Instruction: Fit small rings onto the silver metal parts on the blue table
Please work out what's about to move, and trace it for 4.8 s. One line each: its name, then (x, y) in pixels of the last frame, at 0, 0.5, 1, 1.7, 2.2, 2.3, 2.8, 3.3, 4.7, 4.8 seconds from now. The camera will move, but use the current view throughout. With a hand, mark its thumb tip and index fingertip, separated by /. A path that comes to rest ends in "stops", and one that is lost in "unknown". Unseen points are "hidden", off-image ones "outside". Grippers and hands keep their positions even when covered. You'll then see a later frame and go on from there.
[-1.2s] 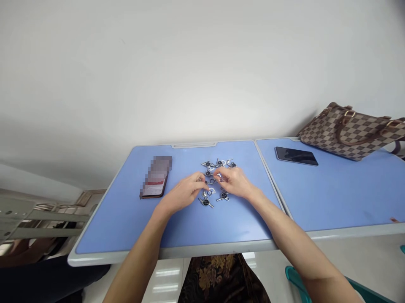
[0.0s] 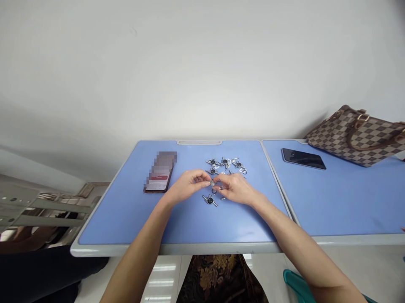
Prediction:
left hand: (209, 182)/(211, 183) (209, 180)/(211, 182) (210, 180)/(211, 183) (210, 178)/(210, 182) (210, 178)/(211, 181) (211, 178)/(211, 181) (210, 179)/(210, 181) (208, 182)/(209, 183) (202, 174)/(198, 178) (203, 174)/(199, 178)
right hand: (215, 188)/(213, 185) (215, 185)/(214, 187) (216, 185)/(213, 186) (215, 184)/(212, 185) (215, 184)/(212, 185) (215, 184)/(212, 185) (215, 184)/(212, 185) (223, 184)/(215, 183) stops

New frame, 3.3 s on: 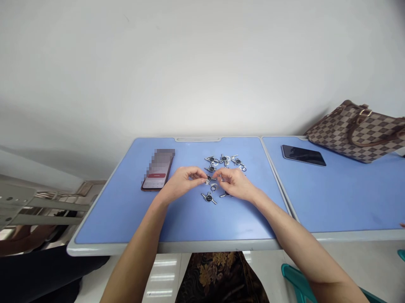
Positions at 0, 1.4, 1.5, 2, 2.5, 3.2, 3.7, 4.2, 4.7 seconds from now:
left hand: (207, 180)/(207, 181) (201, 172)/(197, 176) (202, 171)/(198, 176) (202, 175)/(200, 178) (199, 172)/(199, 175) (201, 179)/(204, 180) (198, 178)/(203, 180) (201, 175)/(205, 177) (204, 175)/(207, 178)

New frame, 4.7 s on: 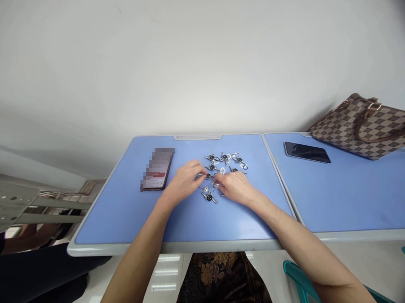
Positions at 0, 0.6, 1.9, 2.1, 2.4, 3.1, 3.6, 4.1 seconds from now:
left hand: (204, 174)/(207, 177) (212, 183)/(214, 187) (211, 180)/(212, 182) (210, 180)/(212, 182) (210, 180)/(212, 182) (194, 160)/(186, 170) (195, 159)/(197, 157) (193, 162)/(199, 158)
right hand: (221, 183)/(217, 183) (234, 172)/(232, 174) (235, 179)/(239, 183) (233, 174)/(239, 180) (232, 175)/(237, 180) (248, 149)/(250, 159) (249, 149)/(250, 154) (249, 150)/(249, 154)

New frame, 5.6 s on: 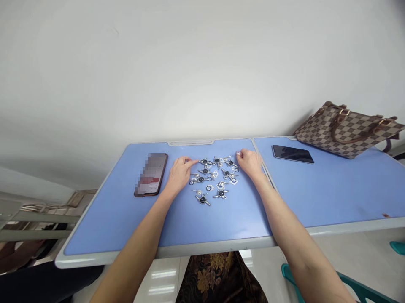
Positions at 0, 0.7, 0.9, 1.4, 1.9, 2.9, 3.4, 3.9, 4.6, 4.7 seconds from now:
left hand: (189, 166)/(198, 161) (189, 166)/(196, 161) (188, 166)/(197, 163) (189, 166)/(197, 165) (189, 168)/(195, 164) (188, 168)/(195, 164) (184, 165)/(189, 161) stops

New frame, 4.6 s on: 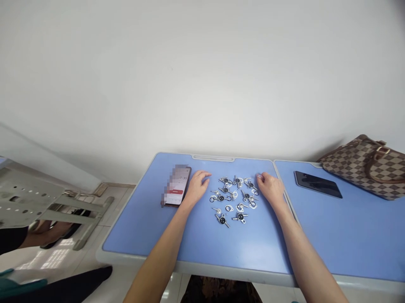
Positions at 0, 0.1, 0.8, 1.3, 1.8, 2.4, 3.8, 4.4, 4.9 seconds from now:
red-edged smartphone with lit screen: (177, 186) (177, 186) (177, 186) (177, 186) (177, 186) (169, 186) (162, 188) stops
left hand: (207, 180)/(212, 176) (206, 179)/(211, 175) (205, 178)/(209, 175) (204, 177)/(208, 170) (208, 178)/(207, 170) (200, 174)/(198, 167) (196, 179)/(201, 168) (211, 192)/(214, 189) (210, 191)/(213, 192)

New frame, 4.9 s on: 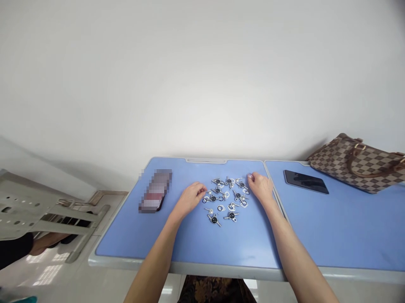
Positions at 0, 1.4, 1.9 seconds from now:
left hand: (203, 193)/(206, 193) (196, 181)/(192, 171) (188, 179)/(188, 171)

